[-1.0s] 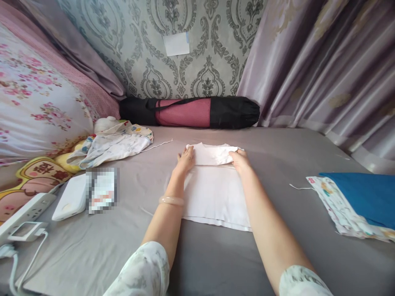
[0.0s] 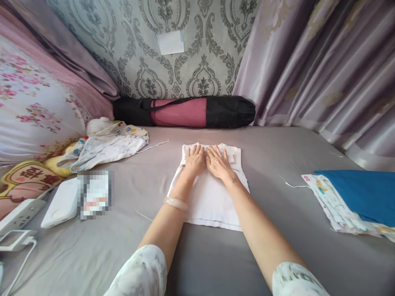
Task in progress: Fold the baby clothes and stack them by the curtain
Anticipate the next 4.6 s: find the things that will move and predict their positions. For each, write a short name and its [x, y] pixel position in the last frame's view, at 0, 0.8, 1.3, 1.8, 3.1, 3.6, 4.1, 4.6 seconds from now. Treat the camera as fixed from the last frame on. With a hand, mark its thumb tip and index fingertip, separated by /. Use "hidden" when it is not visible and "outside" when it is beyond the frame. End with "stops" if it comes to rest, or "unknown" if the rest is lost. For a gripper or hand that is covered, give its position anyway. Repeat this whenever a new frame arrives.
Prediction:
left hand: [205, 156]/[203, 148] [204, 154]/[200, 146] [202, 155]/[195, 149] [197, 152]/[191, 148] [193, 154]/[191, 149] [176, 154]/[177, 146] unknown
right hand: [208, 157]/[206, 149] [211, 156]/[212, 148] [213, 157]/[216, 150] [225, 153]/[231, 148] [213, 151]/[219, 145] [191, 151]/[195, 144] [189, 150]/[193, 144] [179, 157]/[181, 148]

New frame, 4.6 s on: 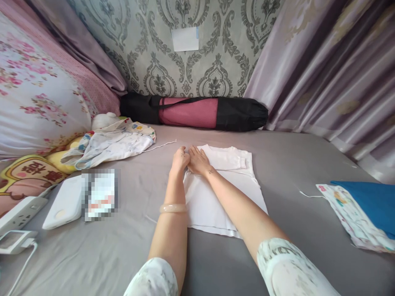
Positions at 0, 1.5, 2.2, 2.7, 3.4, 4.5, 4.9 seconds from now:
left hand: [185, 156]/[185, 148] [207, 157]/[202, 151] [210, 157]/[204, 151] [210, 160]/[204, 151] [202, 179]/[199, 166] [215, 229]/[211, 229] [201, 228]/[208, 222]
right hand: [188, 159]/[189, 149] [232, 155]/[237, 149] [231, 156]/[236, 149] [233, 162]/[235, 153] [241, 185]/[239, 171] [233, 243]/[228, 234] [261, 230]/[249, 228]

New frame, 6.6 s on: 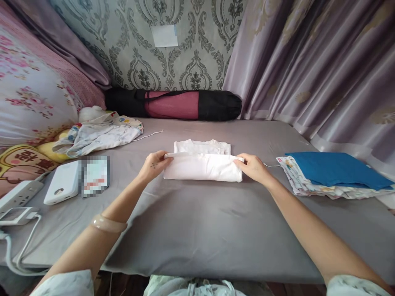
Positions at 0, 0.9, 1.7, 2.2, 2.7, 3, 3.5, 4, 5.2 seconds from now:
white baby shirt: [202, 163] [202, 154] stops
left hand: [172, 158]/[172, 160] [177, 143]/[177, 142] [174, 151]/[171, 154] [175, 163]/[171, 162] [195, 154]/[197, 147] [197, 153]/[197, 146] [192, 148]/[186, 143] [190, 148]/[182, 143] [197, 154]/[193, 147]
right hand: [235, 161]/[235, 162] [229, 143]/[228, 143] [234, 150]/[234, 152] [232, 163]/[234, 160] [205, 152]/[202, 145] [200, 154]/[198, 146] [211, 151]/[214, 143] [218, 149]/[224, 143] [201, 154]/[200, 147]

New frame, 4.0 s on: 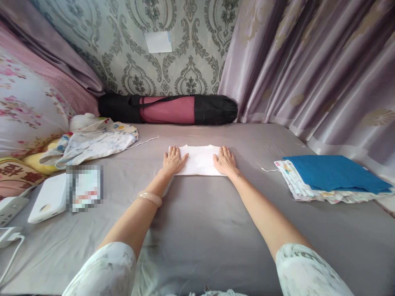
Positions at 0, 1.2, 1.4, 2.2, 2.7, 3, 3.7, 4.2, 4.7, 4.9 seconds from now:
left hand: [187, 154]/[179, 149] [194, 160]/[190, 153] [194, 161]/[190, 154] [193, 158]/[186, 151] [189, 156]/[181, 150] [188, 156]/[181, 151] [183, 155]/[176, 150] [183, 154]/[180, 148] stops
right hand: [215, 155]/[221, 148] [198, 161]/[197, 152] [197, 162]/[197, 154] [204, 158]/[205, 150] [210, 155]/[214, 148] [210, 155]/[215, 149] [217, 153]/[224, 148] [205, 152]/[210, 145] [203, 152]/[208, 146] [194, 153]/[198, 146]

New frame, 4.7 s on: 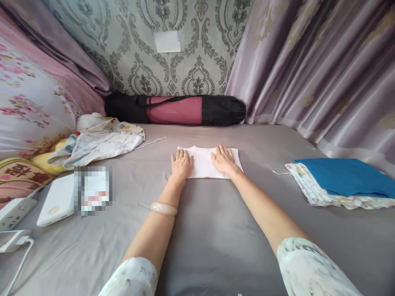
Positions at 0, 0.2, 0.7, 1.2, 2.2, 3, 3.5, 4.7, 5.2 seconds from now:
left hand: [191, 157]/[187, 151] [190, 157]/[187, 150] [186, 157]/[187, 151] [171, 153]/[173, 146] [165, 154]/[165, 148] [164, 154]/[163, 148] [163, 153]/[162, 147] [195, 161]/[197, 153] [204, 162]/[202, 155]
right hand: [212, 154]/[217, 147] [203, 155]/[206, 148] [200, 155]/[204, 149] unknown

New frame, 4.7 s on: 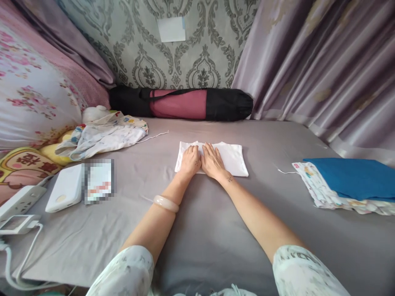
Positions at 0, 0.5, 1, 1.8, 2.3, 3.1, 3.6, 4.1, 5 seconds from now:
white baby shirt: [211, 159] [211, 159] [211, 159] [211, 159] [211, 159] [211, 159] [210, 158] [215, 138] [211, 161]
left hand: [197, 156]/[199, 148] [206, 158]/[204, 150] [201, 153]/[197, 144] [196, 151]/[190, 145] [195, 148]/[191, 148] [189, 149]/[189, 146] [189, 146]/[189, 144] unknown
right hand: [203, 156]/[203, 146] [210, 156]/[211, 147] [219, 151]/[223, 144] [229, 149]/[235, 144] [229, 148]/[232, 148] [235, 151]/[231, 149] [235, 150]/[231, 147] [247, 130]/[242, 129] [247, 173]/[237, 171]

